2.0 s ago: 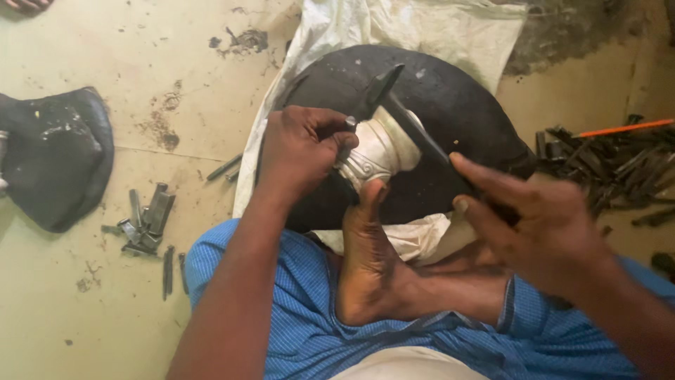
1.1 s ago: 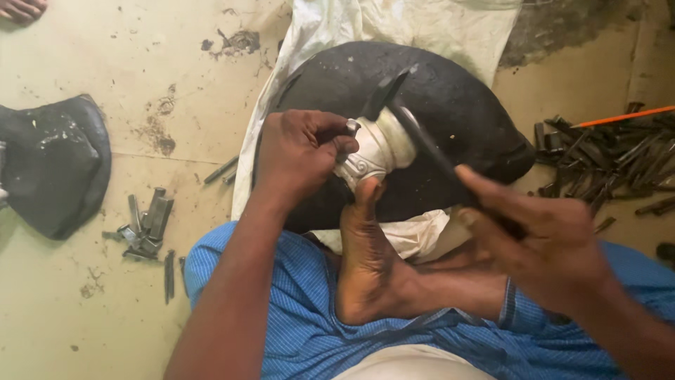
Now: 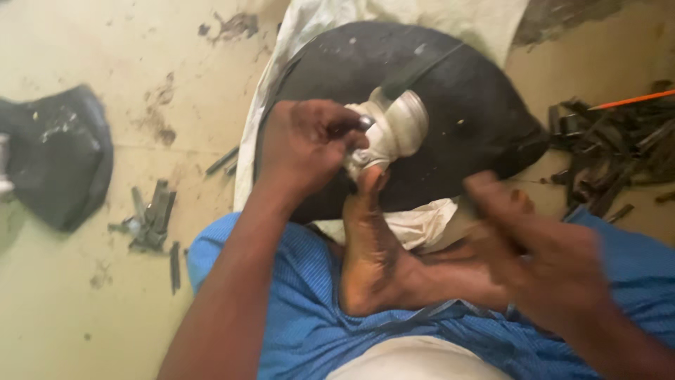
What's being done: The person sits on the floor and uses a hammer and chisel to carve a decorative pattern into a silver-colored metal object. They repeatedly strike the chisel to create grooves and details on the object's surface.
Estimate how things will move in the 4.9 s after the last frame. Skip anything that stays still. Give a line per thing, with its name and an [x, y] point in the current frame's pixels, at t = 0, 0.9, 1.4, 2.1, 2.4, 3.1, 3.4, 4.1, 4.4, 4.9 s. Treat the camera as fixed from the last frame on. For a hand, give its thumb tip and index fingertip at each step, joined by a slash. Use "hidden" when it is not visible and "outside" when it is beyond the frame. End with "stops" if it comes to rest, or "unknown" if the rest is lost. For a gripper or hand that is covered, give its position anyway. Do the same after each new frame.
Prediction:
small hammer with dark handle: [454, 153] [482, 173] [459, 182] [622, 215] [541, 163] [580, 152] [530, 120] [452, 2] [432, 76] outside
flat steel chisel: [363, 126] [368, 133] [375, 138] [370, 135] [373, 136] [290, 90] [348, 100] [358, 99] stops
left hand: [360, 138]/[358, 121] [364, 145]/[363, 127] [371, 150]/[371, 137] [363, 146]/[365, 129] [364, 142]/[369, 128] [306, 95]/[302, 86] [353, 110]/[352, 108] [362, 111]/[357, 102] stops
right hand: [485, 236]/[493, 180] [494, 235]/[509, 190] [482, 256]/[493, 215] [541, 251]/[564, 207] [520, 252]/[543, 209] [577, 177]/[587, 132] [551, 146]/[547, 106] [520, 28]/outside [481, 114]/[473, 79] [532, 82]/[526, 36]

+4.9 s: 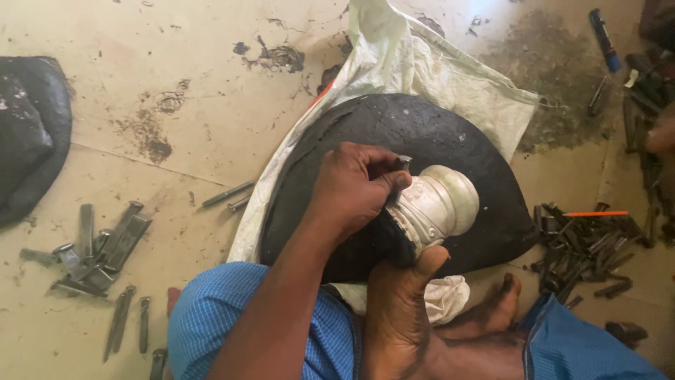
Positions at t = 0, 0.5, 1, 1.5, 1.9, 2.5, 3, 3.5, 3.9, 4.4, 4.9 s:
small hammer with dark handle: [662, 129] [491, 163] [506, 159] [560, 210] [587, 195] [485, 168] [608, 182] [495, 186] [604, 253] [520, 228] [654, 257]
flat steel chisel: [403, 166] [406, 167] [417, 168] [346, 159] [379, 168] [385, 177] [388, 178] [394, 184] [400, 186] [400, 191] [389, 193]
left hand: [406, 178]/[399, 167] [410, 183]/[404, 165] [418, 184]/[411, 164] [369, 167]/[361, 150] [400, 176]/[391, 161] [400, 181]/[394, 167] [397, 181]/[395, 169] [401, 187]/[401, 171] [400, 189]/[407, 175] [405, 193]/[406, 180] [396, 194]/[397, 180]
right hand: [563, 193]/[553, 153] [556, 204]/[535, 170] [536, 229]/[524, 192] [575, 264]/[583, 209] [618, 282]/[639, 219] [556, 265]/[550, 199] [548, 282]/[538, 219] [549, 294]/[541, 236] [561, 314]/[558, 260] [551, 314]/[536, 267] [609, 319]/[635, 264]

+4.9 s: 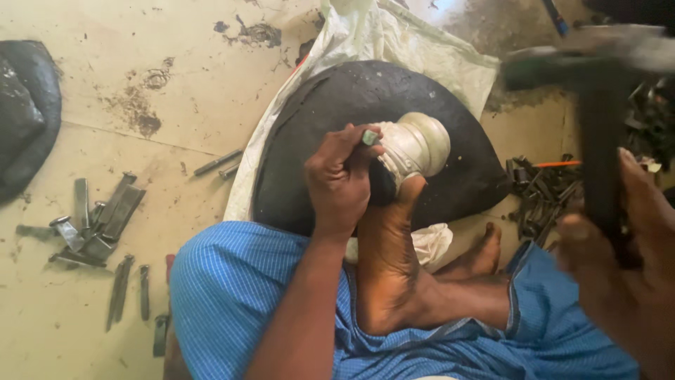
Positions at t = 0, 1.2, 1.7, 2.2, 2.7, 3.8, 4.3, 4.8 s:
small hammer with dark handle: [601, 164] [506, 191] [618, 226] [567, 193] [595, 160] [472, 239] [464, 219] [476, 232]
flat steel chisel: [369, 140] [373, 148] [390, 155] [387, 160] [394, 166] [305, 122] [321, 126] [151, 188]
left hand: [376, 141]/[375, 126] [380, 151]/[391, 139] [384, 156]/[387, 139] [378, 154]/[391, 146] [377, 163]/[391, 151] [303, 126]/[306, 126] [322, 125]/[329, 134] [192, 171]/[190, 166]
right hand: [570, 224]/[588, 175] [502, 254]/[490, 201] [502, 253]/[498, 209] [498, 259]/[486, 220] [508, 254]/[504, 212] [458, 278]/[452, 261] [445, 250]/[445, 234] [438, 221]/[443, 201]

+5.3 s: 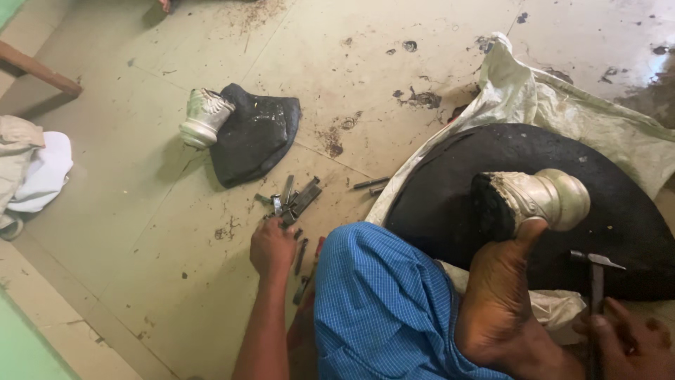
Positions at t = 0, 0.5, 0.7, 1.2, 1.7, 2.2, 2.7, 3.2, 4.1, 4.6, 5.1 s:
small hammer with dark handle: [597, 306] [599, 320] [599, 320] [599, 320] [607, 338] [618, 346] [674, 328] outside outside outside outside
flat steel chisel: [276, 224] [282, 242] stops
slender pointed steel chisel: [370, 183] [370, 183] [370, 183] [380, 180] [363, 174] [343, 162] [536, 166] [543, 182] [542, 182] [544, 183] [542, 190]
left hand: [296, 221]/[282, 217] [257, 237]/[253, 236] [317, 213]/[316, 191] [381, 168]/[386, 164] [372, 178]/[379, 159] [355, 165]/[356, 162] [516, 188]/[524, 174] [513, 194]/[527, 180] [516, 192]/[527, 183] [519, 196]/[527, 186] [521, 198]/[526, 189]
right hand: [586, 307]/[594, 293] [552, 298]/[555, 295] [567, 310]/[574, 311] [578, 319]/[593, 331] [543, 318]/[571, 285] [569, 320]/[578, 297] [599, 350]/[608, 314] [631, 349]/[658, 293] [648, 309]/[667, 268] [622, 302]/[642, 253] [620, 323]/[635, 276]

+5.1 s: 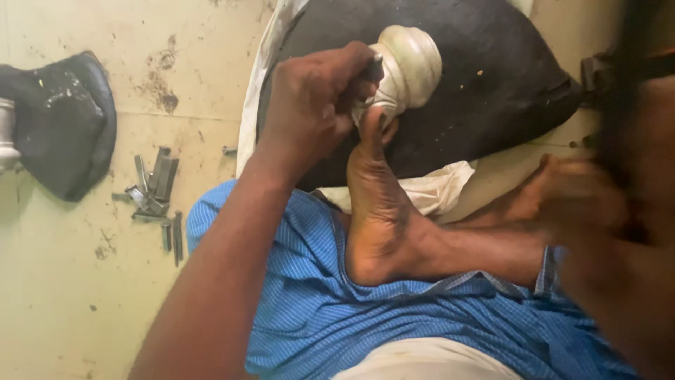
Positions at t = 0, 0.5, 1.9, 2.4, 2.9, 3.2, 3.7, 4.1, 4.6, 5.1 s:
small hammer with dark handle: [628, 95] [606, 97] [603, 136] [574, 150] [547, 135] [542, 119] [532, 91] [639, 119] [662, 116] [479, 105]
slender pointed steel chisel: [374, 64] [373, 75] [382, 85] [310, 56] [388, 49] [389, 53] [386, 53] [390, 55] [386, 54] [385, 61]
left hand: [365, 83]/[364, 70] [367, 87]/[366, 75] [386, 106]/[376, 84] [338, 62]/[335, 50] [370, 77]/[378, 57] [374, 84]/[381, 57] [375, 82]/[377, 52] [376, 87]/[382, 57] [378, 86]/[377, 52] [378, 93]/[374, 64]
right hand: [496, 188]/[500, 130] [498, 182]/[501, 124] [540, 196]/[530, 172] [554, 216]/[591, 162] [550, 207]/[574, 155] [516, 177]/[533, 118] [525, 159]/[526, 139] [517, 175]/[524, 139] [615, 172]/[580, 189] [500, 172]/[512, 127]

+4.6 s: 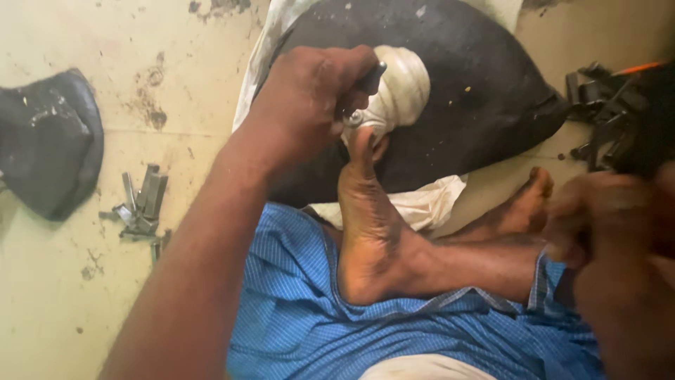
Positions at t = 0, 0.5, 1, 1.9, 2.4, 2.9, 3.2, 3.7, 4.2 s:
small hammer with dark handle: [646, 132] [468, 122] [588, 115] [454, 134] [593, 150] [560, 139] [557, 126] [488, 108] [561, 106]
slender pointed steel chisel: [376, 73] [374, 80] [374, 85] [369, 95] [294, 74] [358, 90] [363, 90] [364, 94] [371, 87]
left hand: [368, 104]/[366, 71] [368, 111]/[363, 83] [362, 104]/[361, 86] [365, 114]/[356, 98] [332, 89]/[323, 86] [360, 107]/[355, 83] [357, 112]/[359, 81] [371, 120]/[364, 86] [374, 119]/[366, 90]
right hand: [603, 186]/[570, 202] [490, 189]/[501, 145] [490, 206]/[495, 154] [494, 214]/[500, 179] [536, 220]/[559, 166] [560, 219]/[587, 160] [560, 209]/[589, 146] [524, 181]/[534, 119] [507, 208]/[498, 179]

